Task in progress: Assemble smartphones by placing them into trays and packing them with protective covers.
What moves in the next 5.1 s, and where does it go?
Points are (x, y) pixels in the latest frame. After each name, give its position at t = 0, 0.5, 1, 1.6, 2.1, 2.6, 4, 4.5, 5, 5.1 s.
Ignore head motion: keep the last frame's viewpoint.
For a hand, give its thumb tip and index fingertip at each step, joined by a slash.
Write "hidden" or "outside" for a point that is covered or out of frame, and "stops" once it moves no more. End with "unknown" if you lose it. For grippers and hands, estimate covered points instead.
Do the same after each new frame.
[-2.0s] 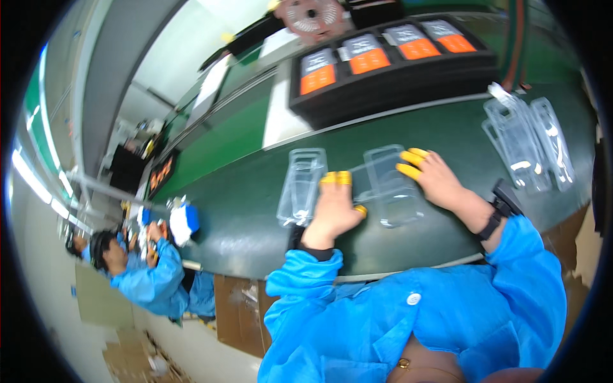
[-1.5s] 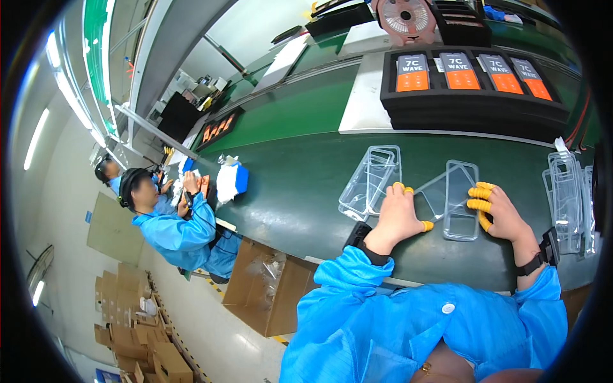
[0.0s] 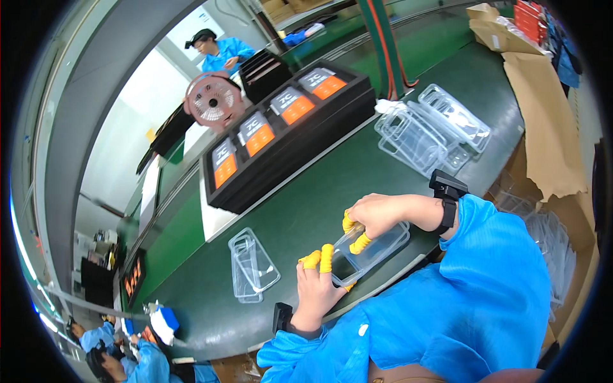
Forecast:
pair of clear phone cases: (369, 251) (455, 117) hidden hidden hidden hidden hidden hidden hidden hidden
pair of clear phone cases: (252, 264) (252, 264) (299, 243) (392, 126) (433, 115) hidden hidden hidden hidden hidden
clear phone case: hidden hidden hidden hidden hidden hidden (332, 224) (332, 252) (344, 254) (345, 252)
left hand: (353, 279)/(331, 247) (242, 272)/(224, 274) (304, 251)/(278, 248) (350, 225)/(337, 215) (307, 244)/(300, 237) (269, 261)/(269, 255) (231, 255)/(226, 260) (221, 251)/(215, 254) (218, 245)/(209, 248) (219, 244)/(212, 247)
right hand: (360, 253)/(356, 232) (447, 123)/(452, 110) (334, 226)/(334, 197) (404, 111)/(399, 81) (441, 93)/(432, 79) (443, 115)/(438, 97) (344, 210)/(336, 200) (337, 234)/(329, 229) (343, 235)/(341, 230) (345, 233)/(343, 228)

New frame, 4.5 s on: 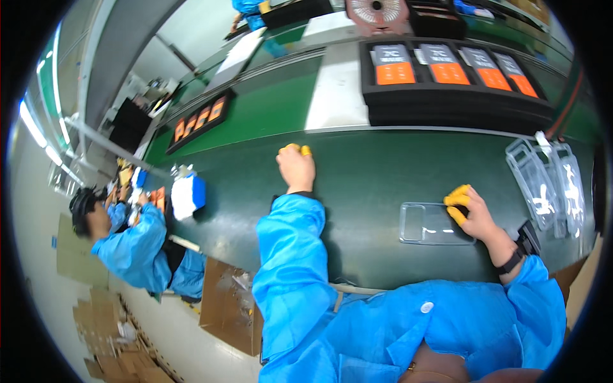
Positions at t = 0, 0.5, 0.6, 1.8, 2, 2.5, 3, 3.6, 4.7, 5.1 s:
black foam phone tray: (200, 122) (200, 122) (200, 122) (200, 122) (200, 122) (200, 122) (219, 116) (221, 125) (323, 191) (316, 190)
orange smartphone: (216, 110) (216, 110) (216, 110) (216, 110) (216, 110) (216, 110) (234, 107) (195, 121) (443, 206) (444, 201)
orange smartphone: (202, 118) (202, 118) (202, 118) (202, 118) (202, 118) (202, 118) (223, 112) (217, 122) (340, 199) (335, 195)
orange smartphone: (190, 124) (190, 124) (190, 124) (190, 124) (190, 124) (190, 124) (210, 120) (198, 129) (297, 199) (289, 194)
orange smartphone: (179, 129) (179, 129) (179, 129) (179, 129) (179, 129) (179, 129) (200, 122) (193, 127) (260, 186) (254, 182)
clear phone case: (437, 223) (432, 235) (433, 235) (435, 243) (437, 243) (443, 248) (450, 254) (434, 246) (483, 257) (488, 256)
left hand: (306, 148)/(297, 148) (304, 141)/(292, 139) (307, 141)/(297, 139) (277, 127)/(271, 133) (271, 123)/(260, 126) (254, 112)/(242, 111) (265, 109)/(251, 106) (251, 125)/(245, 125) (397, 225)/(381, 221) (379, 227)/(364, 217)
right hand: (452, 209)/(450, 200) (453, 213)/(455, 208) (456, 212)/(458, 207) (458, 221)/(462, 218) (458, 223)/(462, 221) (462, 230)/(467, 228) (469, 235)/(478, 230) (459, 227)/(468, 224) (472, 236)/(480, 228) (470, 236)/(476, 228)

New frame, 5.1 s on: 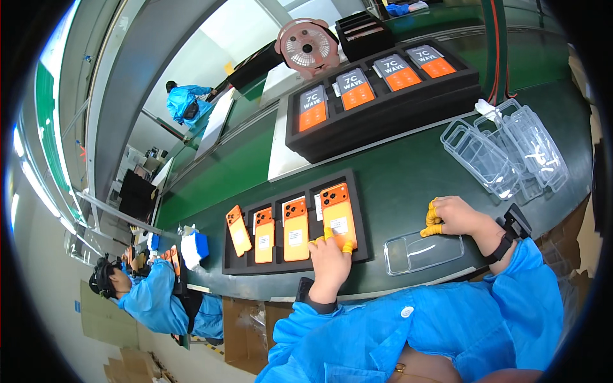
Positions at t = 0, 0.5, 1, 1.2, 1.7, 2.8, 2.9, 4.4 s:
orange smartphone: (338, 216) (352, 211) (409, 247) (421, 258) (408, 243) (400, 235) (400, 235) (340, 214)
clear phone case: (423, 251) (420, 260) (420, 260) (420, 256) (410, 244) (389, 242) (388, 242) (337, 216)
left hand: (342, 246)/(327, 240) (352, 235)/(350, 220) (398, 283)/(385, 240) (398, 280)/(387, 241) (391, 276)/(361, 228) (381, 250)/(375, 240) (379, 249)/(374, 238) (326, 240)/(317, 242)
right hand: (426, 234)/(433, 225) (415, 222)/(413, 202) (429, 253)/(428, 238) (434, 275)/(428, 260) (410, 267)/(408, 216) (397, 251)/(414, 225) (397, 249)/(415, 224) (482, 149)/(488, 127)

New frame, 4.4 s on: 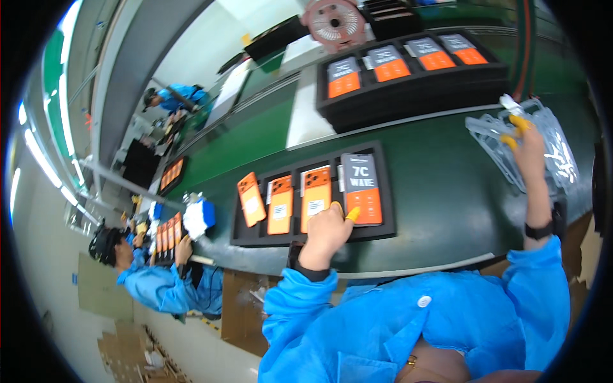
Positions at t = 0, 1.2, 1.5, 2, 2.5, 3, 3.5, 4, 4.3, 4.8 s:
orange smartphone: (316, 198) (441, 190) (458, 242) (449, 216) (426, 215) (428, 209) (424, 220) (308, 196) (316, 196) (317, 199)
clear phone case: (512, 148) (461, 225) (459, 224) (449, 218) (431, 213) (430, 207) (423, 221) (308, 196) (316, 196) (317, 199)
clear phone case: hidden hidden hidden (507, 153) (507, 153) (507, 153) (507, 153) (504, 152) (506, 141) (444, 221)
left hand: (346, 214)/(336, 215) (417, 239)/(407, 191) (423, 244)/(431, 200) (426, 254)/(409, 201) (407, 230)/(400, 219) (412, 252)/(408, 220) (400, 245)/(405, 226) (305, 215)/(311, 220) (297, 220)/(292, 226) (268, 219)/(263, 218)
right hand: (505, 139)/(513, 119) (457, 204)/(463, 188) (463, 261)/(464, 240) (444, 247)/(452, 193) (426, 236)/(435, 183) (427, 230)/(426, 204) (407, 247)/(407, 216) (493, 161)/(495, 152) (495, 151)/(496, 144) (432, 251)/(432, 240)

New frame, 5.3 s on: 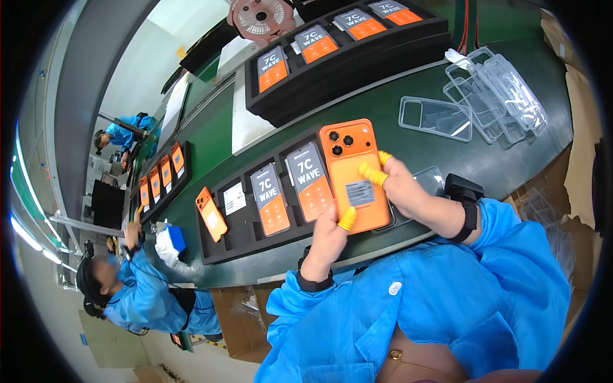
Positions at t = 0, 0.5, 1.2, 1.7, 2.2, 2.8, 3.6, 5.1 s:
orange smartphone: (355, 176) (409, 199) (390, 191) (378, 205) (376, 199) (369, 201) (236, 215) (236, 215)
orange smartphone: (211, 214) (211, 214) (211, 214) (211, 214) (211, 214) (211, 214) (212, 216) (411, 192)
clear phone case: (414, 194) (409, 204) (393, 189) (379, 205) (376, 199) (370, 201) (236, 215) (236, 215)
clear phone case: (436, 119) (436, 119) (436, 119) (436, 119) (436, 119) (436, 119) (437, 121) (410, 188)
left hand: (353, 211)/(351, 200) (373, 231)/(365, 188) (390, 217)/(376, 198) (360, 221)/(350, 202) (353, 210)/(344, 198) (377, 237)/(376, 218) (235, 231)/(243, 227) (388, 215)/(380, 166)
right hand: (360, 170)/(355, 163) (419, 228)/(405, 198) (393, 221)/(397, 157) (379, 217)/(383, 183) (376, 213)/(385, 181) (369, 226)/(362, 198) (439, 138)/(440, 125) (428, 196)/(420, 180)

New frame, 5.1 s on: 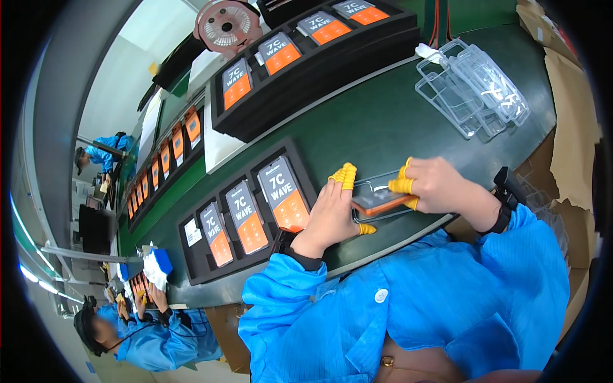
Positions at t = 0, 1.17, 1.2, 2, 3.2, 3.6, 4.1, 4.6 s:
black foam phone tray: (242, 214) (242, 214) (242, 214) (242, 214) (247, 215) (245, 219) (302, 31) (297, 35)
orange smartphone: (284, 194) (284, 194) (284, 194) (284, 194) (295, 183) (312, 165) outside outside
orange smartphone: (246, 217) (246, 217) (246, 217) (246, 217) (259, 208) (263, 207) (327, 8) (322, 15)
orange smartphone: (216, 235) (216, 235) (216, 235) (216, 235) (224, 231) (217, 245) (285, 35) (285, 40)
orange smartphone: (385, 200) (368, 190) (365, 191) (330, 208) (200, 245) (183, 268) (242, 67) (245, 71)
clear phone case: (284, 194) (284, 194) (284, 194) (284, 194) (295, 183) (312, 165) outside outside
clear phone case: (246, 217) (246, 217) (246, 217) (246, 217) (259, 208) (263, 207) (327, 8) (322, 15)
clear phone case: (216, 235) (216, 235) (216, 235) (216, 235) (224, 231) (217, 245) (285, 35) (285, 40)
clear phone case: (385, 194) (368, 191) (366, 191) (329, 208) (199, 245) (183, 268) (242, 67) (245, 71)
left hand: (366, 222)/(352, 174) (351, 209)/(340, 202) (350, 209)/(339, 201) (326, 237)/(321, 223) (198, 265)/(198, 271) (179, 300)/(181, 289) (215, 99)/(216, 108) (214, 114)/(220, 117)
right hand: (405, 201)/(395, 185) (367, 211)/(369, 162) (366, 210)/(368, 163) (309, 247)/(304, 221) (328, 213)/(334, 179) (375, 174)/(375, 146) outside (368, 21)/(366, 6)

